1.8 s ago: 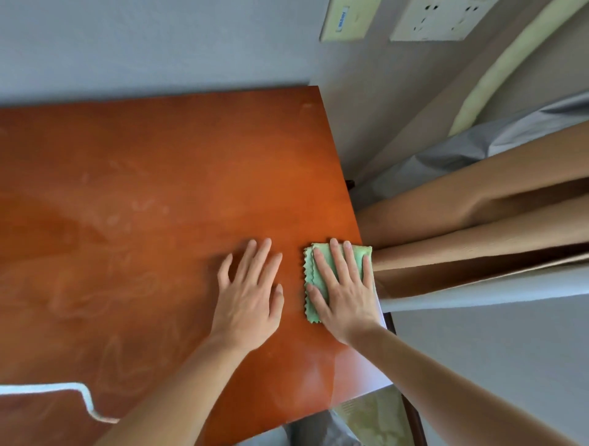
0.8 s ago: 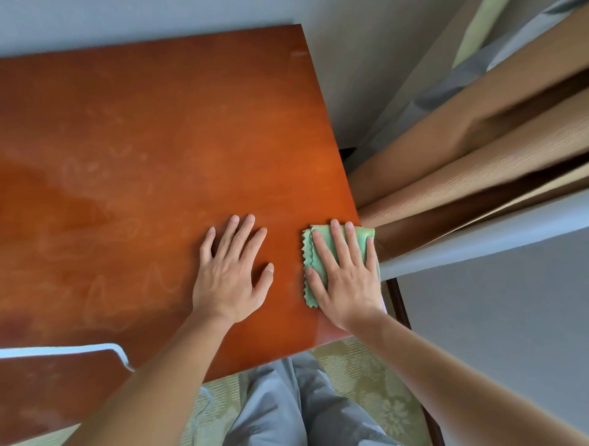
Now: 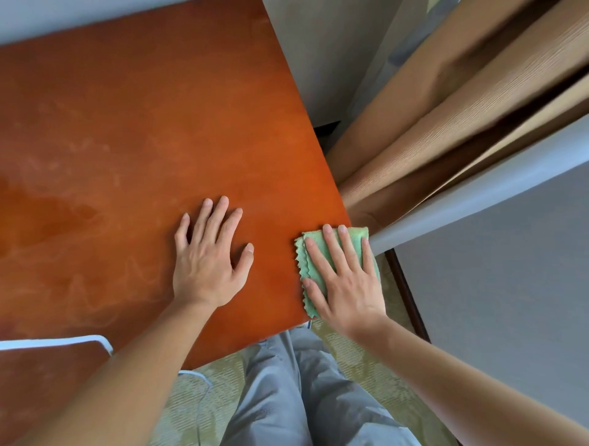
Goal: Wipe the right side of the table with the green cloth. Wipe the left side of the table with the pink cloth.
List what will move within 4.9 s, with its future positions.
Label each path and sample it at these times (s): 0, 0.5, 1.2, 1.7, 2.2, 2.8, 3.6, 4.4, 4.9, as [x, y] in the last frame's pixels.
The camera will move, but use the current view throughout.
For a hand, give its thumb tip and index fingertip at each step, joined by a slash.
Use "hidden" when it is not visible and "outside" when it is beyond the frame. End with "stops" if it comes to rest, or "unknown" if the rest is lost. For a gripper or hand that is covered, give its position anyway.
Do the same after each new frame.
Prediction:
green cloth: [337, 270] [309, 285] [217, 300] [10, 396] outside outside outside outside outside
left hand: [247, 240]/[233, 208] [246, 241]/[234, 208] [142, 322]/[149, 295] outside outside outside outside outside outside
right hand: [308, 278]/[313, 239] [278, 296]/[283, 256] [183, 313]/[191, 269] outside outside outside outside outside outside

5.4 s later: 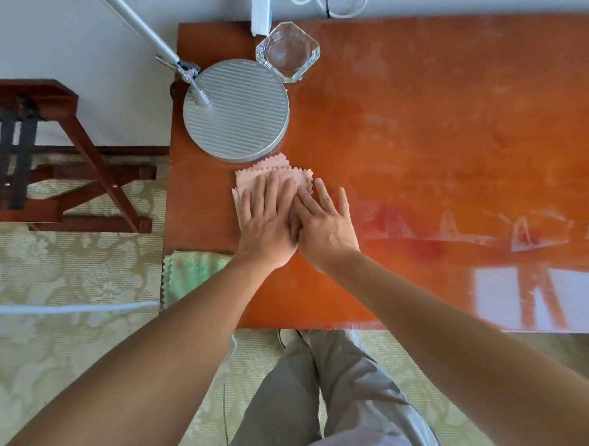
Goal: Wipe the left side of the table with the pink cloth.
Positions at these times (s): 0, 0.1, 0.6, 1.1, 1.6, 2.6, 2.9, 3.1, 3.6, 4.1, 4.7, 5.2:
pink cloth: [272, 198] [270, 217] [272, 284] [285, 216] [300, 243] [320, 177] [318, 150] [324, 176] [342, 110] [359, 58] [364, 94] [367, 44]
left hand: [296, 215]/[286, 178] [294, 237]/[283, 199] [290, 307]/[280, 269] [305, 233]/[299, 196] [322, 264]/[316, 225] [344, 196]/[333, 159] [339, 167]/[330, 135] [345, 193]/[336, 161] [362, 123]/[355, 95] [376, 79]/[375, 44] [379, 113]/[379, 74] [381, 69]/[378, 31]
right hand: [299, 223]/[296, 192] [298, 245]/[295, 217] [305, 315]/[301, 289] [316, 245]/[312, 211] [333, 278]/[328, 245] [350, 202]/[342, 172] [348, 176]/[340, 145] [352, 206]/[344, 176] [371, 130]/[362, 107] [384, 80]/[375, 58] [384, 117]/[381, 88] [390, 66]/[383, 45]

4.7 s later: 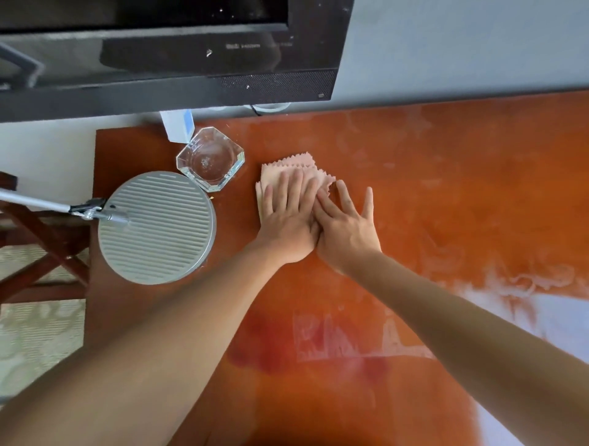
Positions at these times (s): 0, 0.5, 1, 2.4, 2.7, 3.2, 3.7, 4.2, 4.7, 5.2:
pink cloth: [294, 196] [294, 144] [289, 237] [294, 271] [295, 334] [300, 381] [302, 404] [348, 391] [348, 289] [348, 329]
left hand: [314, 212]/[309, 174] [314, 163]/[307, 127] [311, 253]/[303, 215] [316, 288]/[309, 247] [321, 361]/[311, 310] [328, 407]/[315, 359] [331, 431]/[317, 379] [375, 423]/[363, 372] [374, 308]/[363, 266] [372, 352]/[366, 309]
right hand: [315, 224]/[312, 190] [318, 168]/[312, 143] [316, 266]/[310, 232] [323, 302]/[314, 266] [324, 370]/[317, 328] [337, 424]/[321, 375] outside/[325, 395] [385, 440]/[372, 389] [381, 323]/[371, 284] [378, 368]/[372, 322]

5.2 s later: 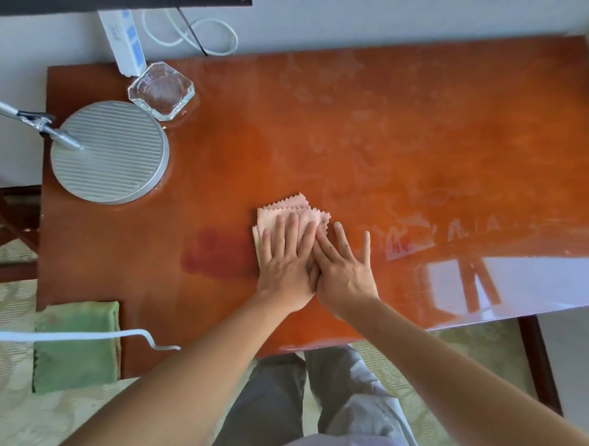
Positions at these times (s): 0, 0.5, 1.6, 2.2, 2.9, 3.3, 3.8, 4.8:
pink cloth: [291, 236] [285, 180] [289, 132] [305, 76] [334, 124] [347, 87] [345, 76] [341, 148]
left hand: [313, 257]/[305, 218] [307, 198]/[296, 159] [313, 153]/[301, 113] [331, 95]/[319, 61] [357, 148]/[351, 109] [365, 113]/[362, 75] [365, 98]/[361, 63] [360, 174]/[357, 132]
right hand: [317, 265]/[312, 230] [310, 202]/[304, 172] [312, 159]/[307, 125] [333, 93]/[326, 69] [357, 154]/[354, 120] [369, 111]/[363, 88] [366, 100]/[361, 75] [362, 178]/[358, 145]

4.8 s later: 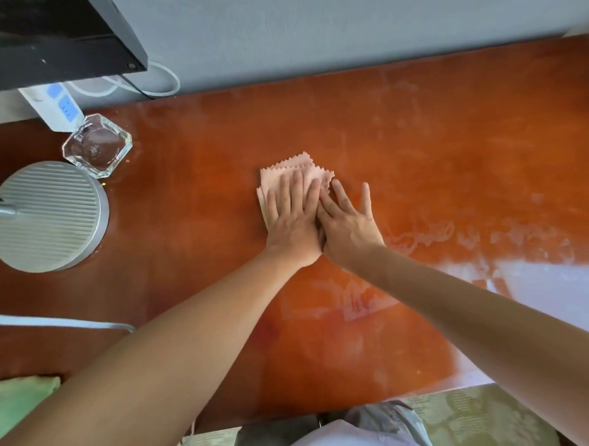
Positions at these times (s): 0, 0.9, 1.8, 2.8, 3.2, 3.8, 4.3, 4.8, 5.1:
pink cloth: [294, 194] [288, 311] [306, 358] [358, 243] [370, 294] [359, 256] [340, 163] [343, 187] [342, 170]
left hand: [319, 219]/[311, 175] [316, 334]/[304, 291] [333, 387]/[325, 338] [377, 266]/[374, 223] [388, 318]/[386, 274] [373, 281]/[371, 237] [355, 188]/[356, 145] [375, 208]/[346, 170] [364, 191]/[352, 152]
right hand: [317, 227]/[312, 190] [311, 349]/[305, 305] [338, 399]/[327, 353] [386, 277]/[377, 240] [396, 332]/[387, 288] [383, 292]/[374, 252] [362, 198]/[355, 163] [375, 220]/[369, 184] [366, 199]/[362, 168]

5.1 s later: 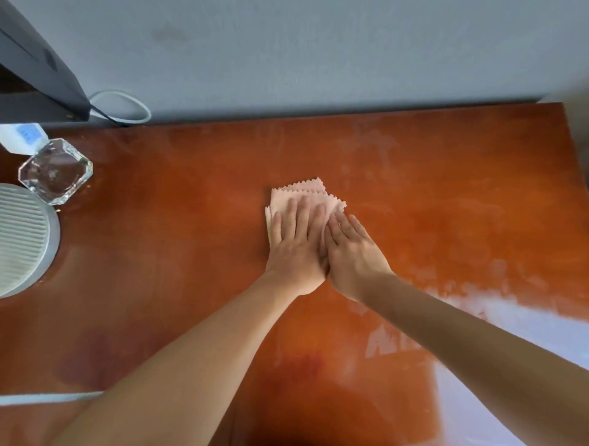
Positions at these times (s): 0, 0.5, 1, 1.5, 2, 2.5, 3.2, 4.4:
pink cloth: [304, 219] [312, 129] [287, 185] [261, 144] [304, 175] [354, 143] [374, 189] [356, 277]
left hand: [325, 242]/[316, 201] [332, 157]/[326, 114] [312, 212]/[299, 165] [293, 169]/[271, 122] [334, 203]/[316, 155] [366, 173]/[365, 126] [385, 218]/[391, 169] [382, 307]/[366, 259]
right hand: [324, 252]/[325, 218] [335, 158]/[332, 129] [308, 218]/[306, 191] [286, 165]/[283, 145] [331, 203]/[324, 181] [382, 179]/[371, 150] [397, 231]/[390, 199] [384, 327]/[372, 279]

